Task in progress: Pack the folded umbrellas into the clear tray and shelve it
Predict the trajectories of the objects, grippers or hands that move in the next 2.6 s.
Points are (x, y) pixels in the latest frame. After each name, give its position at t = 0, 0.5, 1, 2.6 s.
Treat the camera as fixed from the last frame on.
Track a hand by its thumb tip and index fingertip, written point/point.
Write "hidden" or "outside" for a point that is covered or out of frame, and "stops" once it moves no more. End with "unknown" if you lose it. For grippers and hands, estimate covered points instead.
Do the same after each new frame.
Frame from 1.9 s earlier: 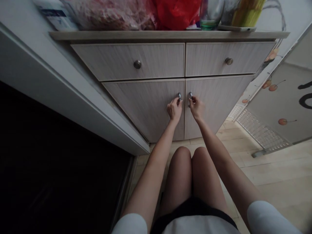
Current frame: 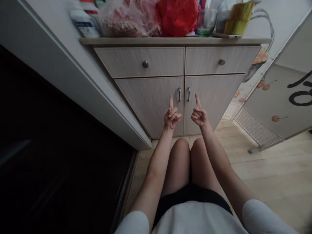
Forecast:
left cabinet door: (155, 107) (155, 107) (156, 105) (97, 136)
right cabinet door: (210, 104) (210, 104) (209, 103) (248, 115)
left hand: (168, 107)/(171, 98) (175, 113)/(176, 107) (182, 98)/(181, 96) (160, 94)/(160, 94)
right hand: (194, 107)/(194, 97) (194, 115)/(193, 104) (186, 91)/(185, 95) (201, 89)/(202, 88)

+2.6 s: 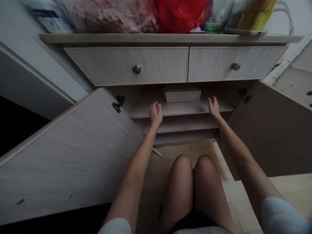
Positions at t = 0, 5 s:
white lidded box: (182, 95) (154, 102)
left hand: (159, 103)/(158, 102) (163, 112)/(156, 103)
right hand: (209, 97)/(209, 95) (212, 91)/(220, 88)

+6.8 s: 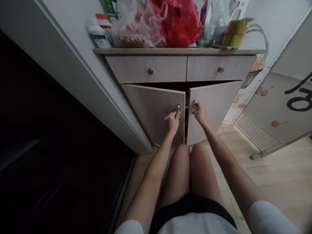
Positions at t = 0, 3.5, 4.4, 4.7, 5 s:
left cabinet door: (157, 114) (158, 110) (158, 112) (156, 117) (153, 123)
right cabinet door: (213, 110) (210, 109) (213, 110) (216, 113) (223, 115)
right hand: (194, 106)/(192, 106) (197, 95)/(193, 105) (193, 104)/(191, 105) (202, 112)/(199, 112) (219, 122)/(215, 121)

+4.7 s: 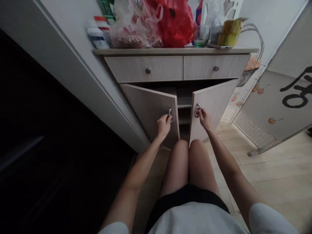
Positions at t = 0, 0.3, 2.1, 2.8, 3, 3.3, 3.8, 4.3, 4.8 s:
left cabinet door: (154, 116) (151, 121) (106, 133) (105, 128) stops
right cabinet door: (212, 110) (218, 113) (252, 121) (251, 115) stops
clear plastic tray: hidden (191, 97) (191, 97) (191, 96) (191, 96) (192, 95) (194, 98) (189, 124) (186, 134)
left hand: (170, 117)/(172, 118) (159, 126)/(161, 126) (97, 148)/(88, 143) (178, 98)/(180, 100) (179, 99)/(179, 100) (178, 96)/(180, 99) (178, 103)/(179, 105) (169, 136)/(170, 136) (166, 148)/(169, 149)
right hand: (198, 110)/(196, 110) (214, 119)/(211, 118) (303, 129)/(302, 122) (204, 98)/(204, 97) (206, 97)/(205, 98) (208, 95)/(207, 96) (215, 103)/(213, 104) (213, 133)/(211, 135) (210, 143)/(209, 145)

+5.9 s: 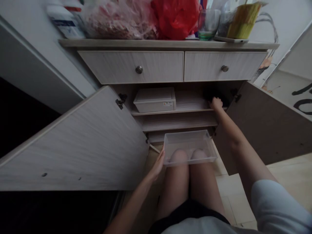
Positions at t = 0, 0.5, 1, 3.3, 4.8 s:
dark plaid folded umbrella: (214, 98) (212, 99) (204, 109) (186, 139) (186, 139)
blue plaid folded umbrella: hidden hidden (215, 96) hidden (184, 149)
right hand: (210, 102)/(213, 100) (212, 107)/(215, 101) (211, 117)/(209, 114) unknown

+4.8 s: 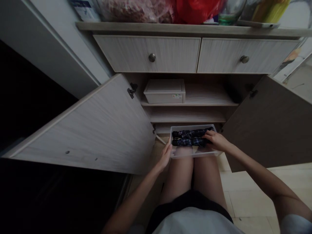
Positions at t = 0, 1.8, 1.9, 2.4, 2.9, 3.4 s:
navy folded umbrella: (233, 92) (225, 98) (223, 102) (208, 137) (195, 148) (195, 150)
right hand: (207, 144)/(202, 139) (230, 102)/(231, 101) (229, 107)/(230, 105) (220, 142)/(214, 134) (212, 151)/(202, 143) (214, 130)/(214, 123)

